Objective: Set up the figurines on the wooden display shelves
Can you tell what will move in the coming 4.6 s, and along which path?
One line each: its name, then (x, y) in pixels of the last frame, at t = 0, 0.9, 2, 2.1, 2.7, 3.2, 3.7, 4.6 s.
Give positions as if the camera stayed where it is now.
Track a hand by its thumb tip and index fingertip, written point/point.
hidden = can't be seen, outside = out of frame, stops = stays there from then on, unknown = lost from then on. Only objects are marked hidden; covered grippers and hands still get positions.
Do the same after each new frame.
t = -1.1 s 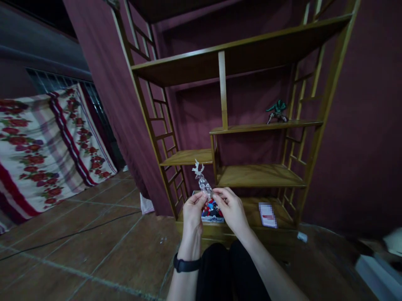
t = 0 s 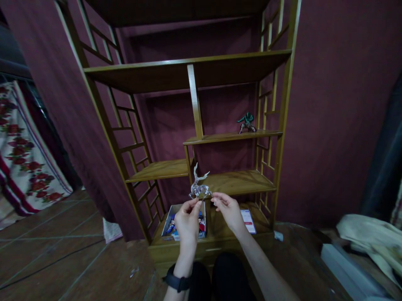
clear crystal deer figurine: (200, 189) (216, 177) (212, 179) (211, 179) (216, 180) (218, 177) (221, 177) (235, 160)
left hand: (201, 202)/(198, 200) (214, 197)/(213, 194) (210, 197)/(209, 195) (210, 197)/(210, 194) (213, 195)/(214, 192) (217, 189)/(217, 187) (225, 188)/(224, 185) (241, 172)/(236, 170)
right hand: (215, 199)/(212, 195) (226, 190)/(221, 186) (225, 195)/(221, 190) (225, 196)/(220, 190) (228, 193)/(223, 188) (232, 193)/(226, 189) (225, 196)/(219, 192) (243, 173)/(238, 171)

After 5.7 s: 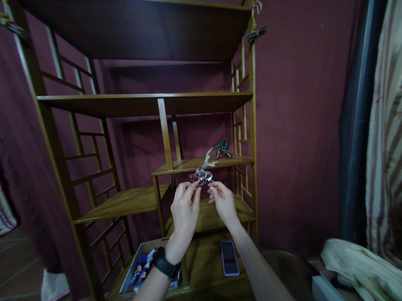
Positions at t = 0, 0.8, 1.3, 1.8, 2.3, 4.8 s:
clear crystal deer figurine: (203, 175) (202, 174) (188, 168) (190, 165) (177, 188) (163, 219)
left hand: (200, 191)/(200, 184) (197, 193)/(199, 185) (183, 183)/(184, 180) (186, 179)/(187, 175) (173, 201)/(174, 198) (158, 232)/(159, 229)
right hand: (212, 188)/(209, 186) (204, 183)/(201, 184) (199, 181)/(196, 179) (200, 177)/(198, 176) (187, 203)/(185, 200) unknown

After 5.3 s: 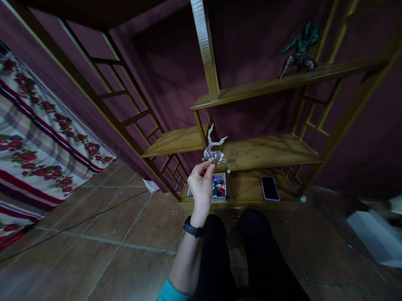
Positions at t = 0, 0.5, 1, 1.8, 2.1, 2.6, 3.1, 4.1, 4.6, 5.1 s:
clear crystal deer figurine: (214, 155) (225, 150) (234, 144) (227, 140) (227, 140) (232, 138) (238, 118) (254, 41) (261, 38) (262, 95)
left hand: (214, 166)/(212, 164) (223, 163)/(221, 161) (233, 164)/(231, 157) (225, 157)/(223, 152) (229, 155)/(226, 151) (235, 155)/(231, 150) (241, 141)/(235, 137) (253, 61)/(248, 61) (252, 71)/(249, 65) (245, 123)/(247, 108)

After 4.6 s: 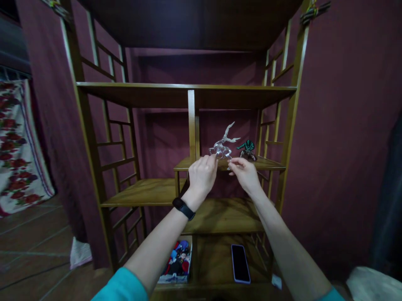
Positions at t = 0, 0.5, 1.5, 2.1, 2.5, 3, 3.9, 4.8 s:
clear crystal deer figurine: (221, 149) (221, 177) (220, 237) (192, 267) (192, 266) (194, 260) (179, 263) (185, 256)
left hand: (216, 163)/(215, 158) (209, 194)/(212, 183) (206, 266)/(211, 249) (188, 290)/(186, 283) (189, 295)/(186, 287) (189, 289)/(188, 285) (172, 276)/(174, 278) (178, 278)/(175, 270)
right hand: (229, 164)/(228, 163) (224, 195)/(222, 192) (222, 260)/(220, 254) (207, 294)/(200, 292) (207, 287)/(201, 286) (202, 281)/(198, 278) (195, 281)/(190, 280) (200, 274)/(196, 269)

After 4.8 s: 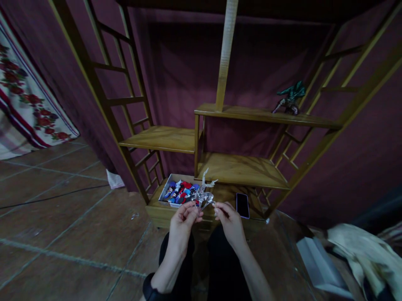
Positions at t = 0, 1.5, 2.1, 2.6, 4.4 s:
clear crystal deer figurine: (204, 196) (265, 86) (246, 92) (242, 92) (242, 93)
left hand: (199, 210)/(195, 203) (271, 97)/(267, 96) (250, 101)/(248, 98) (243, 103)/(242, 100) (245, 104)/(241, 100)
right hand: (218, 210)/(213, 206) (286, 102)/(282, 100) (261, 102)/(260, 102) (255, 102)/(254, 102) (257, 107)/(255, 106)

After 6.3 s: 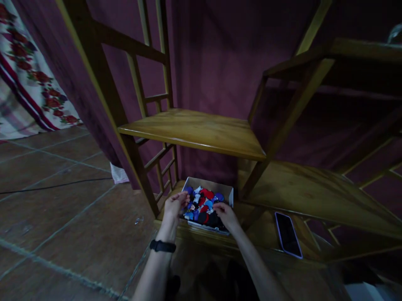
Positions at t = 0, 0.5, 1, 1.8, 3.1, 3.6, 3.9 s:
small blue and white figurine: (192, 210) (192, 210) (192, 210) (192, 210) hidden (195, 198) (195, 200)
right hand: (215, 209)/(212, 209) (213, 199)/(209, 197) (223, 202)/(218, 200) (213, 210)/(212, 203) (191, 219)/(184, 214) (196, 199)/(193, 192) (196, 201)/(192, 193)

